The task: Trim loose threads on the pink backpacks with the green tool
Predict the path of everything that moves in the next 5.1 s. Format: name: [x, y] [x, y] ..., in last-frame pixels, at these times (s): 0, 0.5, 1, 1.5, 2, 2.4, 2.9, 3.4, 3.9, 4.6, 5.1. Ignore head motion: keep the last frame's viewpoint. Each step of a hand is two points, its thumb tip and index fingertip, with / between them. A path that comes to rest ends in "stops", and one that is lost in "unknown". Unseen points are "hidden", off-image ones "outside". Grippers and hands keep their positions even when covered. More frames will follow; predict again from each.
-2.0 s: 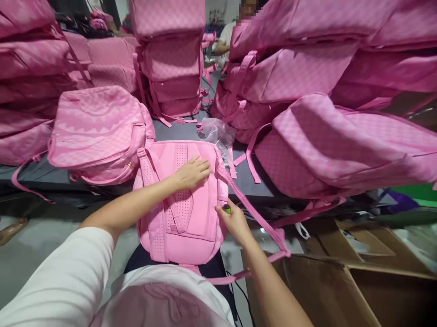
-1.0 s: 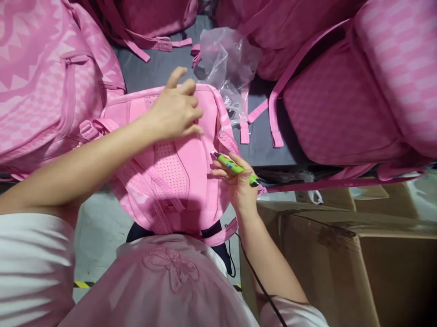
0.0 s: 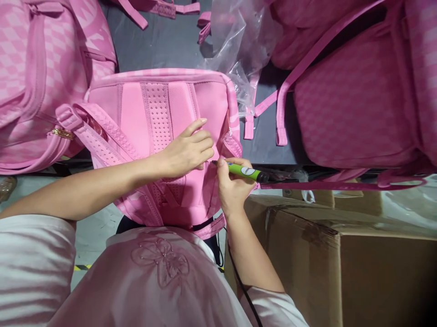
pink backpack: [163, 145] [162, 145] [163, 149] [169, 163] [169, 215] [171, 197] [166, 191] [165, 189] [164, 188] [163, 185] [161, 185]
green pen-shaped trimming tool: [240, 170] [244, 166] [241, 167] [236, 186] [193, 203] [183, 209] [198, 174] [182, 159] [180, 159] stops
left hand: [207, 160]/[203, 156] [209, 160]/[203, 155] [209, 161]/[203, 158] [197, 148]/[197, 137] [155, 160]/[152, 161] [157, 138]/[163, 105] [165, 141]/[188, 107] [162, 136]/[180, 106] [162, 141]/[178, 108] [162, 139]/[179, 108] [161, 136]/[179, 108]
right hand: [220, 159]/[224, 162] [220, 157]/[223, 163] [221, 156]/[224, 161] [221, 172]/[231, 154] [185, 188]/[174, 179] [168, 191]/[160, 184] [175, 165]/[180, 158] [168, 160]/[167, 156] stops

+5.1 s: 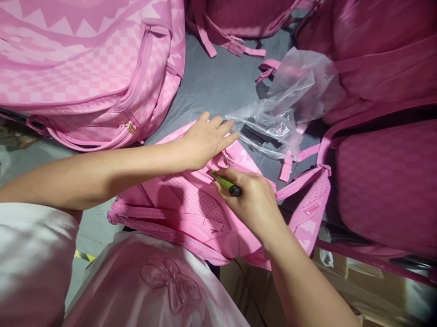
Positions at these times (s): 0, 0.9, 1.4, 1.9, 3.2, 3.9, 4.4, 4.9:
pink backpack: [195, 200] [193, 198] [194, 200] [203, 205] [214, 208] [214, 208] [209, 209] [204, 206]
green pen-shaped trimming tool: [225, 183] [222, 182] [221, 181] [206, 183] [202, 176] [203, 177] [197, 174] [192, 172]
left hand: [211, 154]/[237, 134] [211, 155]/[237, 135] [210, 155]/[236, 134] [182, 159]/[222, 118] [180, 151]/[216, 120] [174, 153]/[212, 115] [172, 151]/[213, 118] [170, 152]/[211, 118]
right hand: [217, 180]/[210, 176] [219, 182]/[207, 176] [216, 182]/[209, 175] [197, 180]/[194, 172] [194, 175]/[190, 167] [196, 175]/[191, 166] [189, 170]/[185, 163] [188, 171]/[185, 164]

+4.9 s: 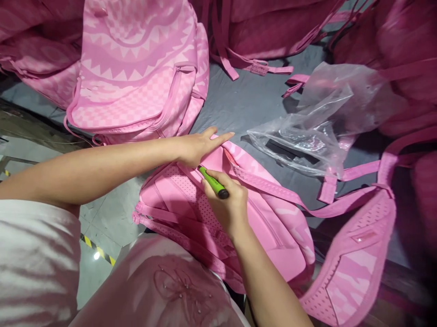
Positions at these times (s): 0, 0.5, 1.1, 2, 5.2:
pink backpack: [224, 218] [224, 218] [216, 215] [214, 217] hidden
green pen-shaped trimming tool: [213, 183] [220, 182] [299, 159] [324, 162] hidden
left hand: [193, 163]/[233, 134] [194, 162]/[235, 134] [197, 159]/[233, 135] [197, 160]/[234, 134] [233, 105]/[216, 101]
right hand: [209, 181]/[206, 174] [207, 179]/[205, 173] [307, 160]/[299, 154] [303, 155]/[299, 151] unknown

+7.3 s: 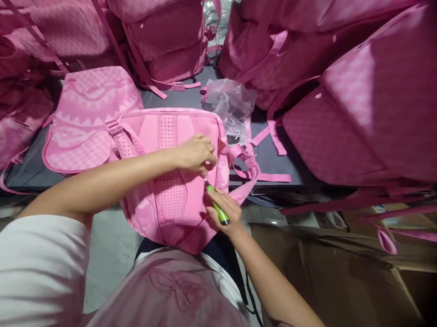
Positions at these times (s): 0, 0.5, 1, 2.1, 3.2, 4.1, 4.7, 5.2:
green pen-shaped trimming tool: [218, 205] [223, 191] [256, 189] [191, 130] [235, 176] [230, 176] [228, 192] [196, 201]
pink backpack: [174, 177] [173, 166] [176, 170] [167, 183] [172, 163] [174, 159] [173, 174] [173, 219]
left hand: [207, 172]/[208, 168] [211, 177]/[205, 168] [198, 162]/[200, 158] [169, 116]/[166, 112] [204, 167]/[201, 168] [206, 167]/[200, 171] [199, 167]/[196, 165] [165, 169]/[172, 158]
right hand: [202, 207]/[200, 193] [216, 190]/[221, 180] [238, 178]/[236, 173] [193, 129]/[196, 135] [215, 169]/[214, 171] [213, 169]/[212, 171] [212, 180]/[215, 162] [185, 193]/[174, 185]

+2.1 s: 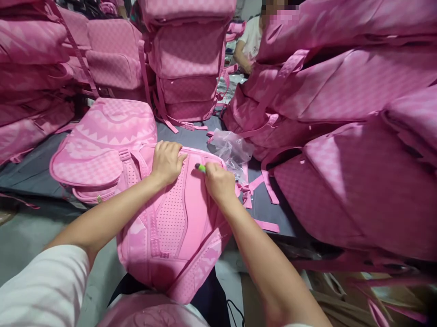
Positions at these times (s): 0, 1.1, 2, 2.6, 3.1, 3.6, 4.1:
green pen-shaped trimming tool: [202, 169] [239, 222] [235, 221] [238, 241] [203, 244] [199, 233] [196, 221]
pink backpack: [174, 218] [176, 199] [180, 195] [188, 207] [183, 254] [178, 244] [173, 242]
left hand: [186, 155]/[182, 149] [209, 206]/[205, 206] [211, 206]/[204, 209] [209, 208]/[206, 206] [175, 204]/[184, 193] [177, 205]/[191, 174] [177, 200]/[191, 176]
right hand: [204, 169]/[205, 174] [220, 211]/[218, 212] [219, 210]/[217, 212] [222, 226]/[227, 209] [192, 232]/[183, 222] [185, 234]/[183, 218] [186, 224]/[183, 213]

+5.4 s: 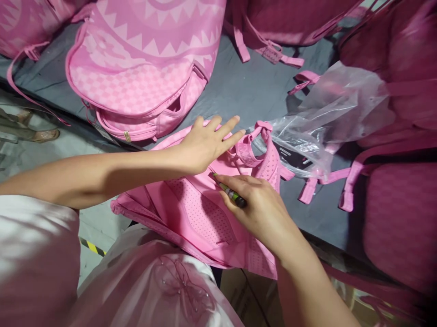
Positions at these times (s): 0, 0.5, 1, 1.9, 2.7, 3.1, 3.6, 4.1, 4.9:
green pen-shaped trimming tool: [230, 192] [231, 192] [226, 188] [212, 182] [205, 176] [202, 176] [199, 173] [197, 171] hidden
pink backpack: [199, 204] [201, 205] [202, 205] [212, 211] [219, 213] [223, 212] [218, 209] stops
left hand: [213, 162]/[247, 131] [209, 158]/[243, 133] [208, 157]/[244, 131] [185, 150]/[226, 120] [176, 150]/[219, 119] [180, 145]/[211, 110] [178, 144]/[210, 111] [178, 146]/[210, 112] [175, 147]/[208, 113]
right hand: [221, 189]/[211, 178] [220, 186]/[212, 176] [220, 187]/[211, 175] [202, 180]/[196, 167] [197, 177]/[191, 160] [194, 176]/[187, 161] [189, 172]/[185, 159] [186, 170]/[183, 158] unknown

